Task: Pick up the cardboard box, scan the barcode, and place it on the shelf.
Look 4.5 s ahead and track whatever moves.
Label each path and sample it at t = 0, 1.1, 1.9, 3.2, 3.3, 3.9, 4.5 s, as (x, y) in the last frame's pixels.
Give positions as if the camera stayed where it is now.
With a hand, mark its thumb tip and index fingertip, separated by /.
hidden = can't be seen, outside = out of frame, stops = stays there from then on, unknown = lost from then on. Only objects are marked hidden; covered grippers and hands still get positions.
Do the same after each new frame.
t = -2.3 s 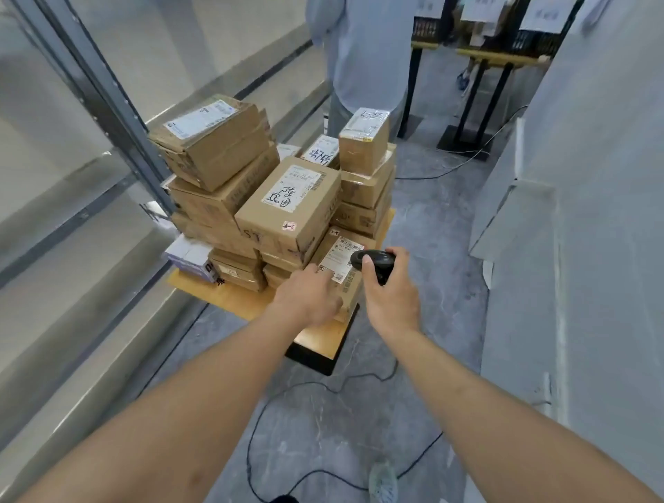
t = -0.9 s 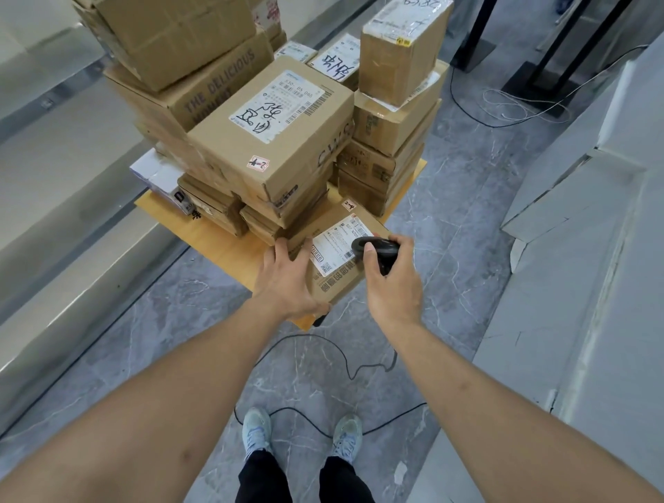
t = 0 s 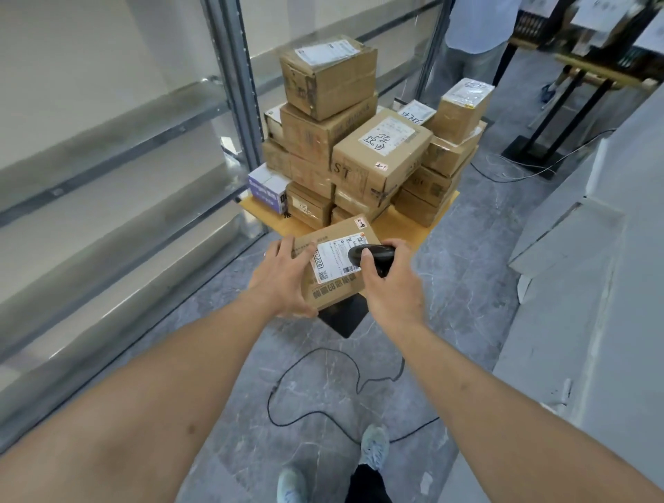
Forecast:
black corded barcode scanner: (373, 256) (97, 140) outside outside outside outside outside
cardboard box with printed shipping label: (336, 260) (70, 166) outside outside outside outside outside
left hand: (324, 314)/(315, 234) (57, 245)/outside outside outside outside outside outside
right hand: (369, 249)/(382, 244) (79, 133)/(104, 117) outside outside outside outside outside

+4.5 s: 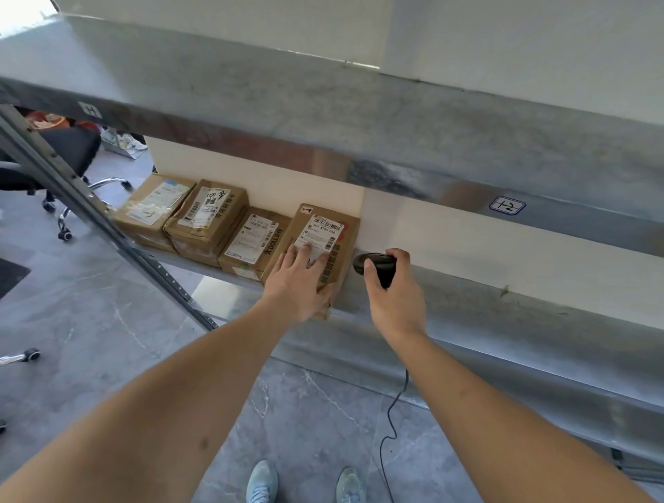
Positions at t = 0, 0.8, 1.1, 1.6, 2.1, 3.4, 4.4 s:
black corded barcode scanner: (377, 267) (415, 300) (474, 419) hidden hidden hidden hidden
cardboard box with printed shipping label: (316, 249) (310, 249) (301, 258) (301, 258) hidden hidden hidden
left hand: (336, 279)/(325, 247) (340, 294)/(338, 276) (385, 351)/(388, 304) outside unknown
right hand: (370, 260)/(386, 252) (408, 296)/(436, 280) (469, 418)/(515, 404) unknown

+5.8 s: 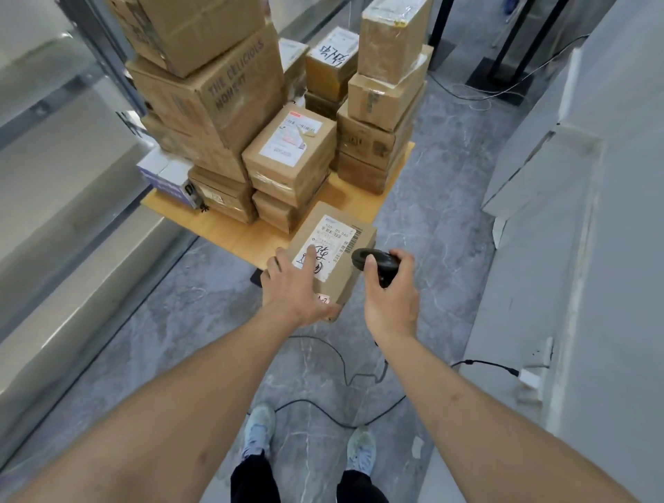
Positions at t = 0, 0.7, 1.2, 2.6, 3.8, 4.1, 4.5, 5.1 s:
black corded barcode scanner: (377, 262) (370, 256) (357, 264) outside hidden outside outside outside
cardboard box with handwritten label: (328, 254) (321, 255) (314, 265) hidden hidden outside outside outside
left hand: (344, 308)/(308, 244) (303, 267)/(281, 251) (302, 279)/(283, 247) outside unknown
right hand: (376, 257)/(389, 253) (367, 251)/(381, 247) (353, 261)/(368, 254) outside unknown

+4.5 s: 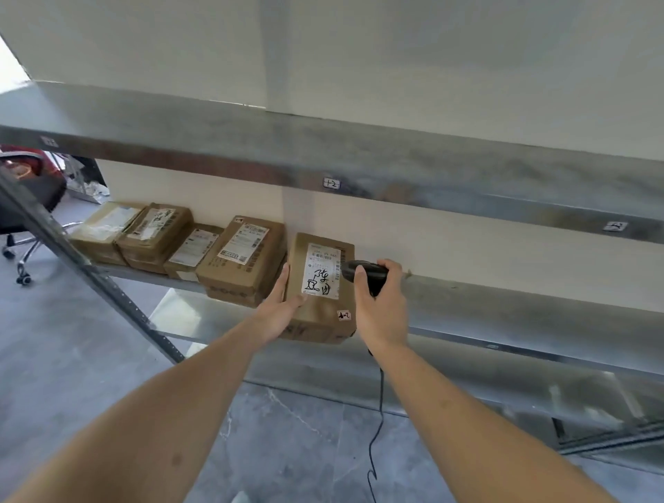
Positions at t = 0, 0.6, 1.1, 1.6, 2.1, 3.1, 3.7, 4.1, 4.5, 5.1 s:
black corded barcode scanner: (366, 274) (344, 258) (347, 249) (349, 249) (359, 254) outside hidden hidden hidden hidden
cardboard box with handwritten label: (321, 285) (296, 257) (293, 249) (289, 250) (282, 250) (272, 312) hidden hidden hidden hidden
left hand: (303, 292)/(284, 262) (293, 269)/(278, 243) (327, 292)/(332, 256) (323, 289)/(324, 253) (318, 274)/(317, 254) outside/(655, 470) unknown
right hand: (364, 268)/(378, 262) (343, 251)/(358, 251) (345, 243)/(360, 243) (347, 243)/(361, 242) (357, 247)/(373, 246) outside unknown

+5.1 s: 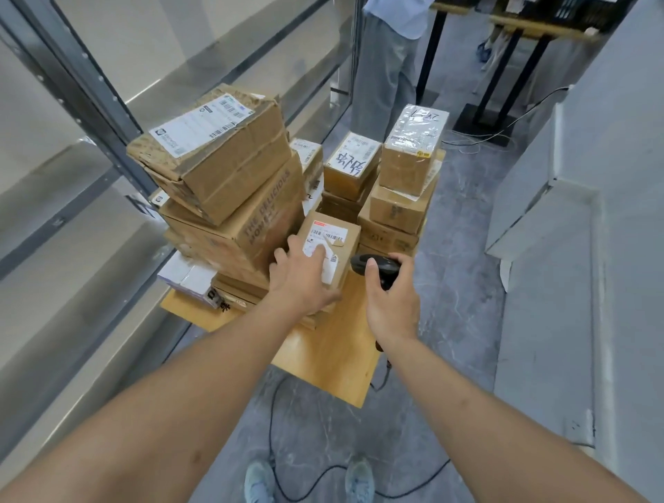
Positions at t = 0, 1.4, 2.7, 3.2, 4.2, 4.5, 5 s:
black corded barcode scanner: (377, 268) (375, 279) (391, 312) outside hidden hidden hidden
cardboard box with red-marked label: (326, 251) (323, 274) (336, 301) (207, 369) outside outside outside
left hand: (344, 293)/(319, 255) (312, 287)/(288, 253) (335, 361)/(289, 283) outside/(46, 414) unknown
right hand: (375, 260)/(387, 257) (373, 271)/(388, 266) (389, 306)/(406, 292) outside/(280, 454) unknown

